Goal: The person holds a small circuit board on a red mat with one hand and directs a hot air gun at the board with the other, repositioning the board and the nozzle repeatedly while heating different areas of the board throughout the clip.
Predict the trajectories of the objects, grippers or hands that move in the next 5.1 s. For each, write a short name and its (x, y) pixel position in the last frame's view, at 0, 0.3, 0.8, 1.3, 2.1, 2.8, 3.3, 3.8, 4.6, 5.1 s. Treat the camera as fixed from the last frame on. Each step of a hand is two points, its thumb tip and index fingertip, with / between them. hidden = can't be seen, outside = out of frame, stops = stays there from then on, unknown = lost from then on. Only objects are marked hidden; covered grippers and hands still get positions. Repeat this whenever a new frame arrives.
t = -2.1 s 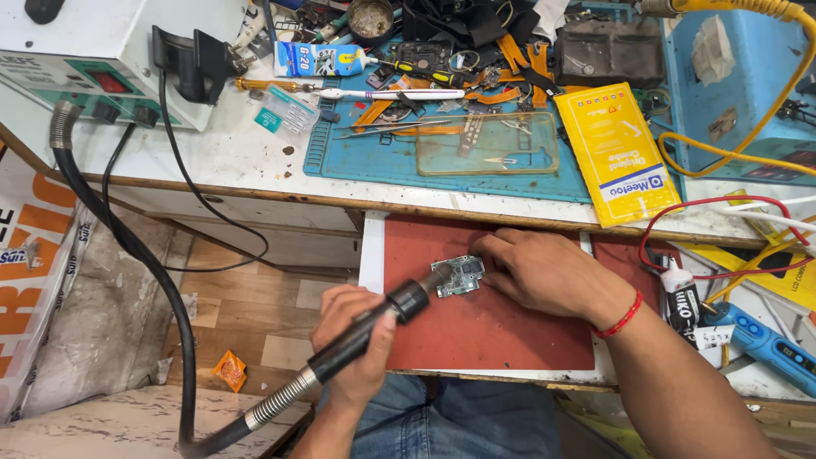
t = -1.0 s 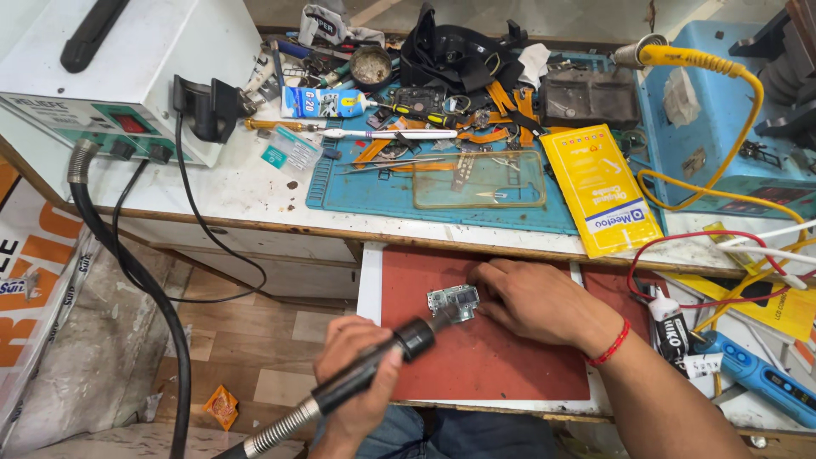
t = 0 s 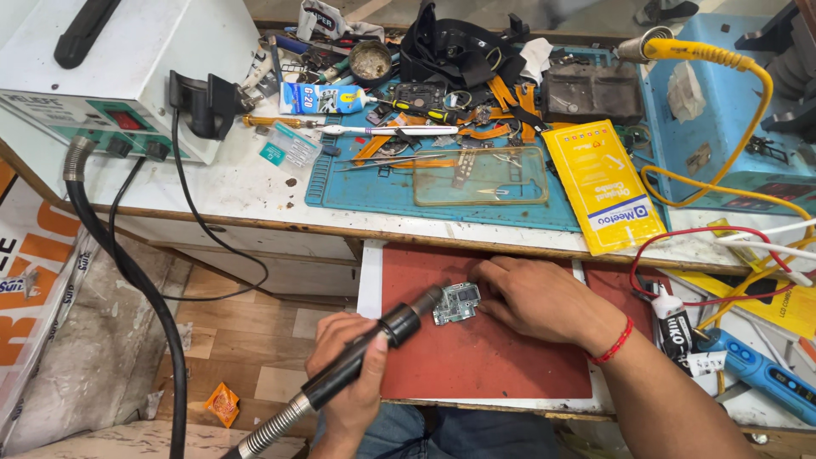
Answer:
black hot air gun: (356, 357) (360, 362) (361, 361) (364, 359) (360, 359) (367, 369) (373, 370) (376, 371) (388, 374) (388, 379)
small circuit board: (456, 302) (459, 304) (464, 304) (467, 302) (466, 304) (471, 304) (470, 302) (472, 301) (482, 303) (486, 306)
left hand: (384, 337)/(375, 327) (389, 343)/(381, 332) (388, 340)/(379, 330) (392, 340)/(384, 330) (386, 341)/(378, 326) (399, 349)/(388, 333) (406, 352)/(397, 336) (408, 354)/(401, 340) (421, 356)/(413, 341) (418, 360)/(411, 347)
right hand: (482, 309)/(475, 279) (486, 311)/(479, 279) (490, 310)/(485, 280) (494, 309)/(489, 279) (496, 312)/(478, 277) (501, 308)/(486, 276) (499, 309)/(485, 275) (502, 309)/(489, 276) (513, 312)/(502, 280) (515, 312)/(502, 282)

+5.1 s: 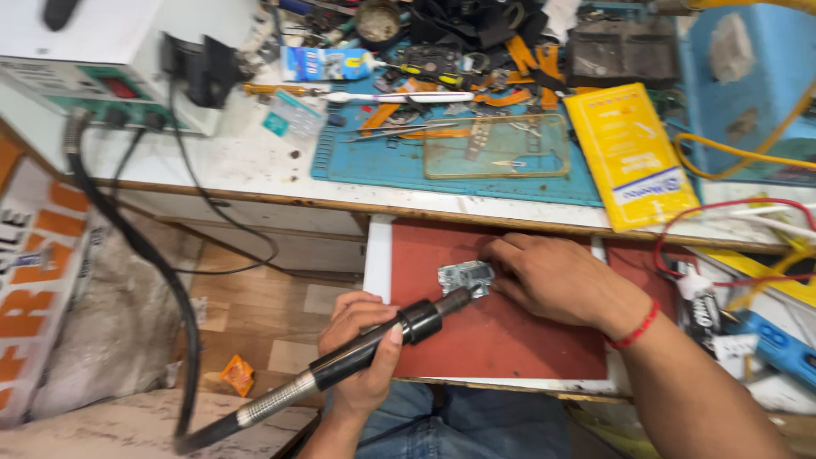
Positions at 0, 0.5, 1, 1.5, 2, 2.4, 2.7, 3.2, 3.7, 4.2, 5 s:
left hand: (398, 329)/(393, 318) (400, 327)/(393, 314) (389, 323)/(381, 312) (388, 323)/(379, 311) (385, 320)/(377, 307) (398, 337)/(392, 322) (395, 326)/(386, 314) (401, 338)/(393, 323) stops

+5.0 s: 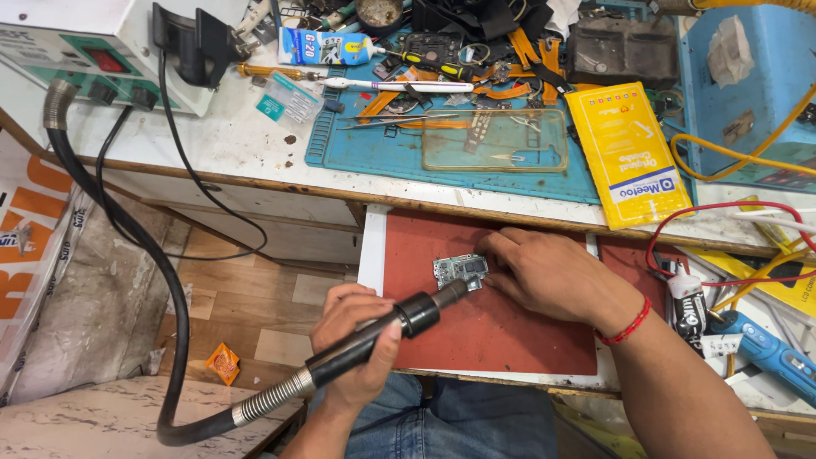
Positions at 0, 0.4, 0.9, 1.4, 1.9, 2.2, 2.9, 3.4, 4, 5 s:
black hot air gun: (366, 342) (361, 334) (364, 342) (364, 341) (369, 336) (361, 331) (359, 349) (360, 344) (347, 335) (348, 324)
left hand: (399, 325)/(388, 313) (390, 317)/(383, 305) (398, 324)/(387, 310) (397, 324)/(384, 310) (402, 322)/(392, 307) (393, 313)/(384, 304) (388, 330)/(382, 318) (391, 327)/(382, 313) (374, 313)/(368, 301) (374, 306)/(367, 293)
right hand: (490, 283)/(479, 249) (487, 282)/(481, 251) (489, 282)/(482, 250) (488, 281)/(481, 250) (487, 280)/(480, 248) (485, 280)/(475, 246) (485, 282)/(467, 239) (484, 288)/(481, 255) (499, 290)/(495, 256) (503, 272)/(495, 241)

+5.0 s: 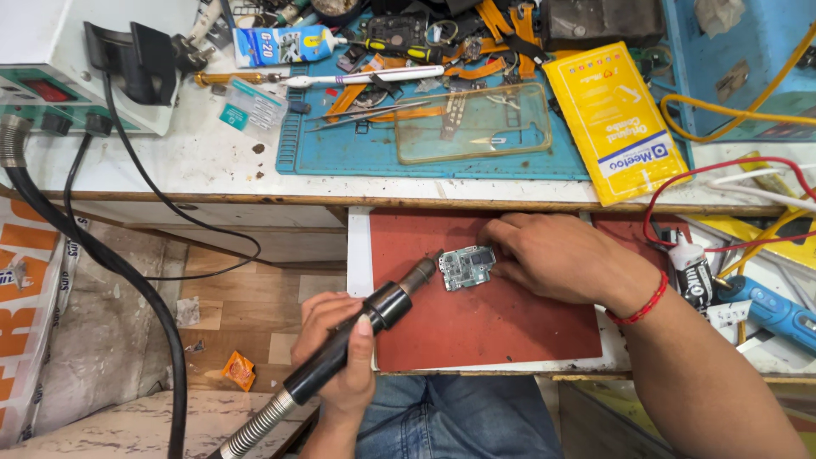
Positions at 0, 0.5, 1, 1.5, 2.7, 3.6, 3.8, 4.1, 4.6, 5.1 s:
black hot air gun: (342, 346) (341, 338) (346, 334) (343, 329) (371, 353) (347, 339) (355, 355) (350, 350) (358, 358) (364, 357)
left hand: (366, 324)/(358, 311) (364, 314)/(360, 302) (370, 309)/(363, 298) (367, 304)/(360, 292) (404, 332)/(392, 317) (380, 323)/(367, 308) (383, 329)/(369, 314) (383, 332)/(369, 315) (390, 336)/(376, 322) (400, 339)/(382, 318)

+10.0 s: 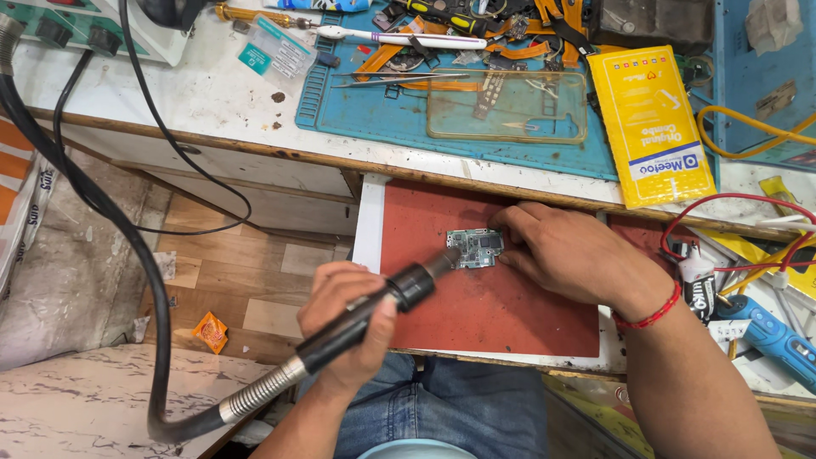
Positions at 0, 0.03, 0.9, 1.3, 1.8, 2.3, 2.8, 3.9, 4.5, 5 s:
black hot air gun: (360, 321) (366, 326) (339, 315) (360, 317) (355, 308) (356, 308) (359, 311) (361, 317) (371, 327) (369, 324)
small circuit board: (474, 249) (475, 247) (474, 248) (469, 253) (461, 258) (461, 259) (459, 259) (459, 257) (467, 254) (470, 255)
left hand: (389, 300)/(379, 287) (391, 302)/(381, 289) (374, 289)/(365, 279) (403, 306)/(388, 289) (395, 293)/(380, 280) (396, 297)/(381, 285) (397, 301)/(382, 285) (393, 296)/(381, 283) (404, 306)/(388, 290) (400, 303)/(387, 287)
right hand: (505, 259)/(493, 220) (505, 259)/(493, 220) (504, 258)/(494, 220) (499, 258)/(486, 227) (492, 264)/(483, 227) (495, 261)/(486, 228) (492, 261)/(484, 230) (490, 269)/(482, 235) (498, 263)/(492, 229) (500, 263)/(490, 226)

